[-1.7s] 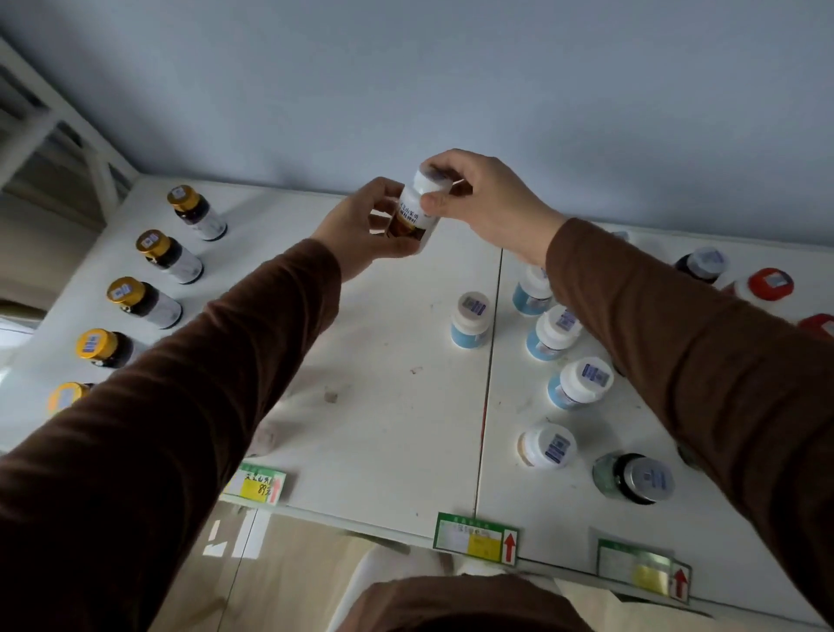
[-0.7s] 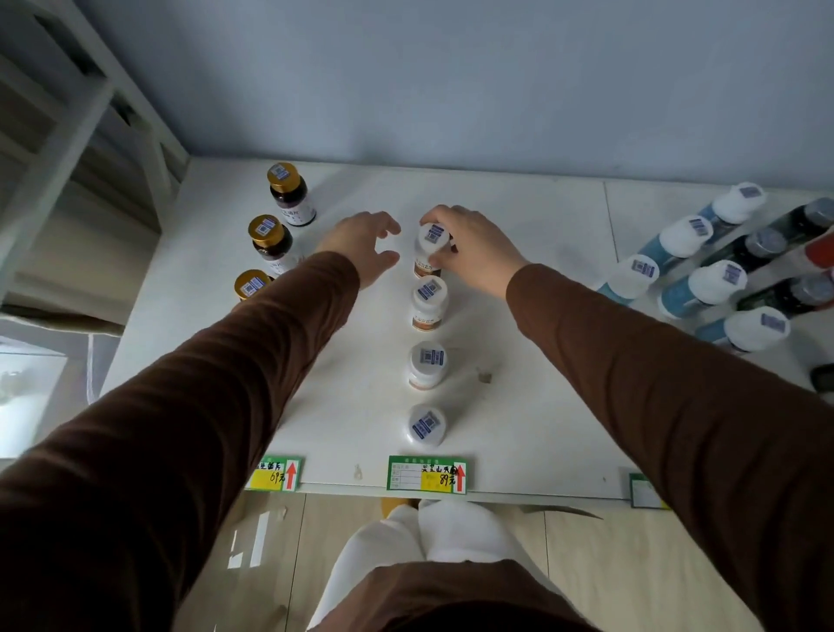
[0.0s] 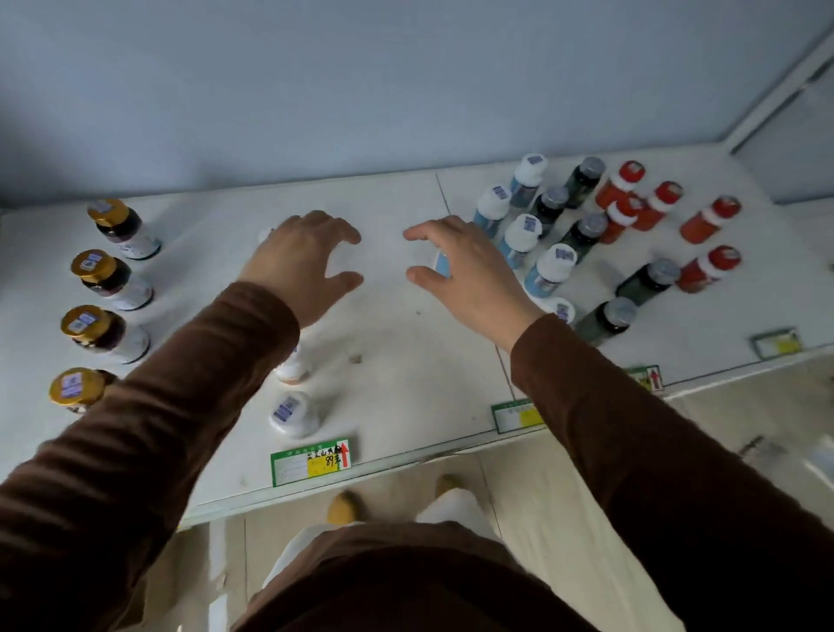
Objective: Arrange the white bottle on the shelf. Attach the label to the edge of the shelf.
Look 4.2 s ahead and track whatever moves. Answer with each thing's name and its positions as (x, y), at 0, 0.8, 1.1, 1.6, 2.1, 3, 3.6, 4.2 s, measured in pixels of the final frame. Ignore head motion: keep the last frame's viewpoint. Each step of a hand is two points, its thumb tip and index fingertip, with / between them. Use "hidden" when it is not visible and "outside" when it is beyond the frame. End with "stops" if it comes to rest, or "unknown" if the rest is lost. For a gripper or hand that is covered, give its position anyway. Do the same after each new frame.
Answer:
white bottle with brown label: (558, 313) (546, 318) (553, 307) (561, 294) (494, 269) (281, 209) stops
left hand: (358, 273)/(356, 238) (557, 349)/(528, 323) (568, 336)/(545, 325) (573, 326)/(555, 300) (507, 307)/(482, 280) (242, 224)/(238, 211) (235, 216)/(233, 202) (331, 314)/(327, 285)
right hand: (411, 270)/(408, 237) (573, 326)/(551, 295) (570, 304)/(557, 285) (584, 268)/(557, 249) (512, 259)/(495, 240) (278, 208)/(264, 185) (289, 202)/(280, 172) (390, 314)/(385, 282)

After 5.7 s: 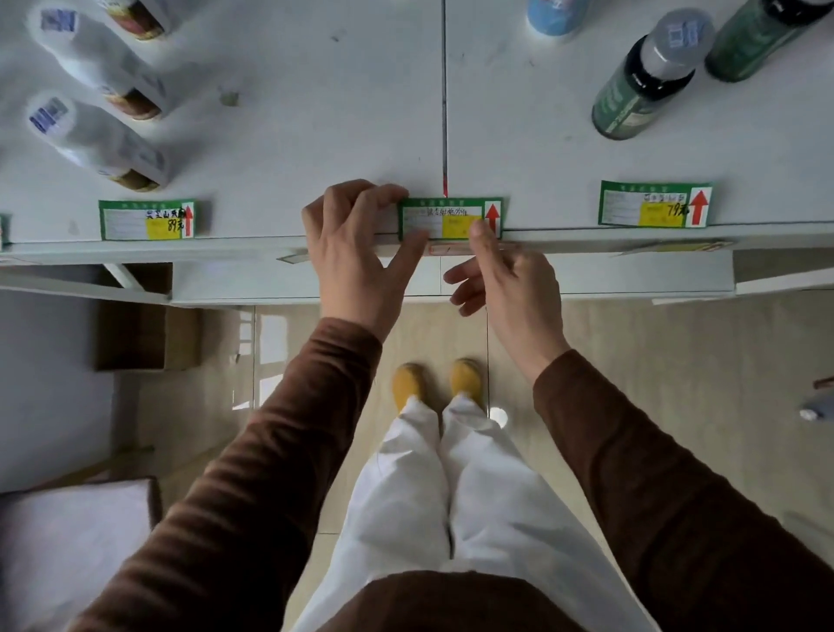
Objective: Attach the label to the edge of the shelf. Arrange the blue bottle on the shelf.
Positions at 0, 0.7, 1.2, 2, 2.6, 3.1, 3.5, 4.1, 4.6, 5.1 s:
white bottle with blue label: (556, 13) (556, 13) (556, 13) outside outside (433, 71) (437, 115) (441, 121) stops
left hand: (416, 227)/(400, 199) (415, 230)/(399, 193) (513, 67)/(493, 9) outside outside (373, 117)/(378, 42) (359, 119)/(367, 64) outside outside outside
right hand: (478, 220)/(451, 282) (479, 222)/(474, 288) outside outside outside (427, 71)/(418, 2) (419, 131)/(412, 61) outside outside outside

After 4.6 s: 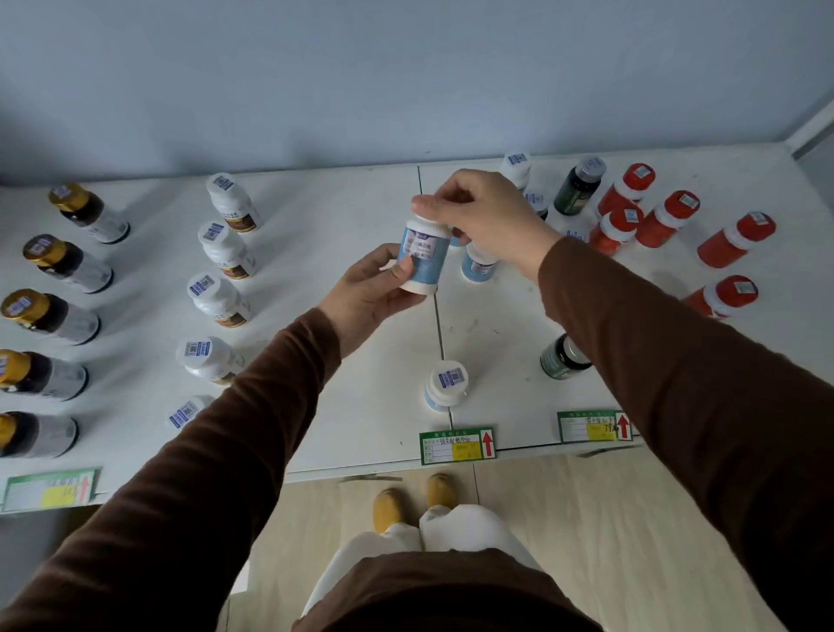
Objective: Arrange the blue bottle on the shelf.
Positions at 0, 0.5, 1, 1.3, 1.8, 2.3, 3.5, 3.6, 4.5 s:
white bottle with blue label: (424, 251) (438, 289) (431, 322) stops
white bottle with blue label: (478, 265) (478, 265) (478, 265) (484, 251) (475, 232) (426, 214) (420, 265) stops
white bottle with blue label: (459, 215) (459, 215) (459, 215) (459, 215) (459, 215) (459, 215) (459, 215) (459, 216) (423, 178)
left hand: (411, 264)/(422, 263) (425, 312)/(430, 290) (401, 308)/(411, 281) (446, 271)/(446, 244) (476, 261)/(471, 238) (405, 205)/(439, 219) (403, 226)/(405, 204) (420, 224)/(421, 200) (406, 164)/(427, 182)
right hand: (412, 198)/(434, 211) (442, 286)/(439, 257) (434, 335)/(418, 293) (488, 245)/(486, 218) (482, 225)/(480, 203) (421, 150)/(438, 174) (454, 193)/(446, 178) (466, 200)/(451, 171) (420, 124)/(437, 149)

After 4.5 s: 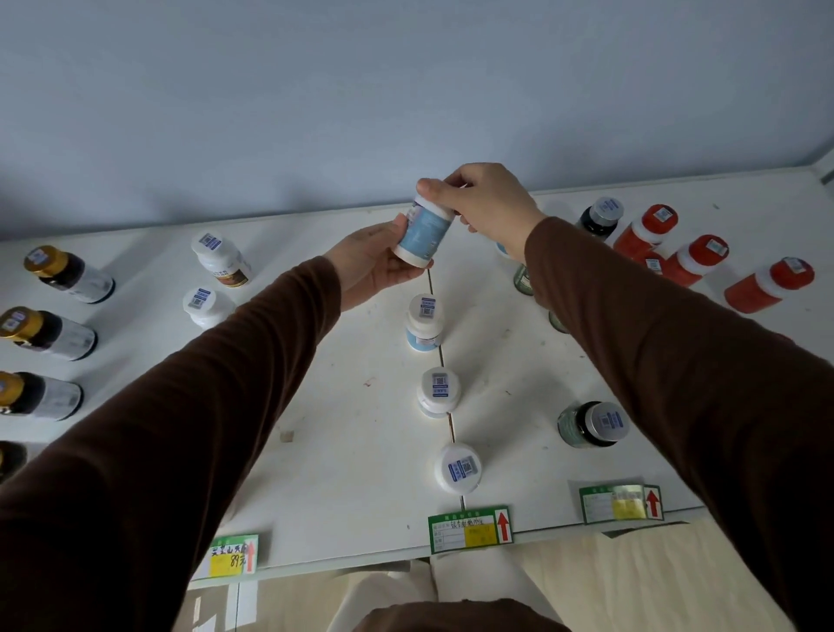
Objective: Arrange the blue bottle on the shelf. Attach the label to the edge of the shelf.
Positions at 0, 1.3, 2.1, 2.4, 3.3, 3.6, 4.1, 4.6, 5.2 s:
white bottle with blue label: (425, 228) hidden (419, 264) stops
white bottle with blue label: (523, 221) (523, 221) (533, 165) (502, 156) (413, 205) (409, 209) stops
left hand: (406, 220)/(429, 234) (490, 224)/(486, 187) (527, 180)/(518, 179) (481, 140)/(498, 171) (377, 224)/(372, 198) (373, 233)/(370, 210) (380, 243)/(376, 211) (547, 449)/(539, 399) (602, 525)/(572, 486)
right hand: (421, 181)/(440, 201) (535, 202)/(527, 177) (553, 140)/(549, 135) (526, 96)/(542, 131) (415, 204)/(405, 179) (414, 210)/(399, 178) (465, 224)/(452, 193) (643, 439)/(627, 394) (668, 531)/(656, 562)

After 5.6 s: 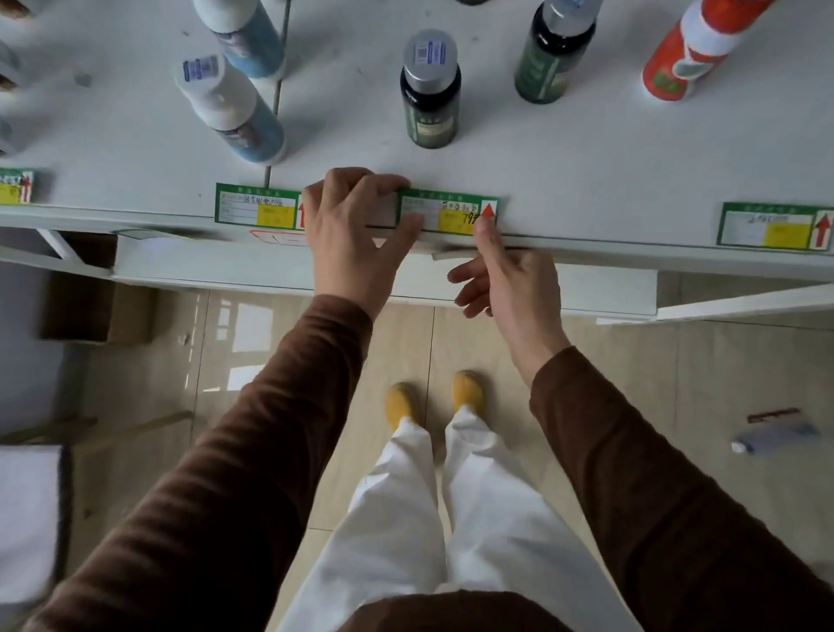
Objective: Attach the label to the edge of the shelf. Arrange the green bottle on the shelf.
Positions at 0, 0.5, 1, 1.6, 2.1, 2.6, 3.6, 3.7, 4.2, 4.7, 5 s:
dark green bottle with silver cap: (430, 90) (430, 90) (430, 90) (427, 88) outside (445, 105) (451, 112) stops
dark green bottle with silver cap: outside outside outside outside outside outside outside outside outside (464, 10) (464, 7)
left hand: (419, 214)/(404, 186) (420, 212)/(404, 188) (409, 206)/(386, 162) (458, 123)/(427, 83) outside (409, 148)/(424, 88) outside outside outside outside outside
right hand: (485, 211)/(453, 277) (482, 214)/(454, 268) (491, 223)/(494, 297) (443, 88)/(403, 38) outside (450, 101)/(422, 49) outside outside outside outside outside

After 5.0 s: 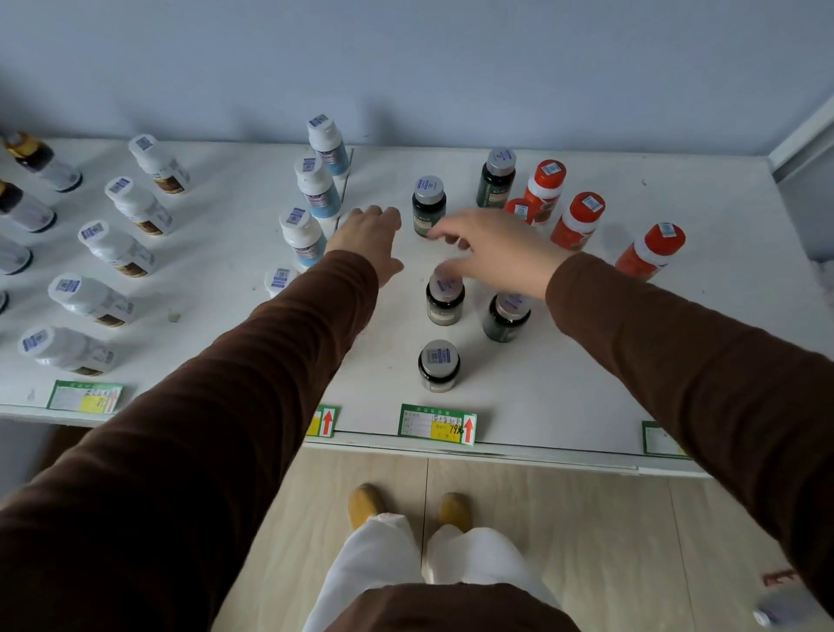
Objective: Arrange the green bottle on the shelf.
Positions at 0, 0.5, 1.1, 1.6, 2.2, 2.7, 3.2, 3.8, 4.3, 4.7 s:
dark green bottle with silver cap: (429, 205) (426, 210) (444, 175) (441, 190) (445, 237) stops
dark green bottle with silver cap: (506, 315) (506, 315) (506, 315) (506, 315) (506, 315) (506, 315) (506, 315) (505, 312) (564, 254) (535, 150)
left hand: (400, 260)/(393, 220) (430, 233)/(409, 208) (416, 173)/(450, 200) (440, 227)/(430, 190) (402, 248)/(409, 213) (444, 249)/(450, 208) (539, 341)/(509, 286) (528, 325)/(487, 326) (565, 283)/(559, 271) (542, 193)/(516, 171)
right hand: (436, 266)/(428, 235) (436, 202)/(420, 181) (444, 111)/(473, 141) (447, 175)/(450, 161) (448, 231)/(433, 210) (509, 232)/(502, 214) (545, 289)/(517, 271) (529, 314)/(496, 298) (570, 214)/(551, 223) (556, 119)/(531, 110)

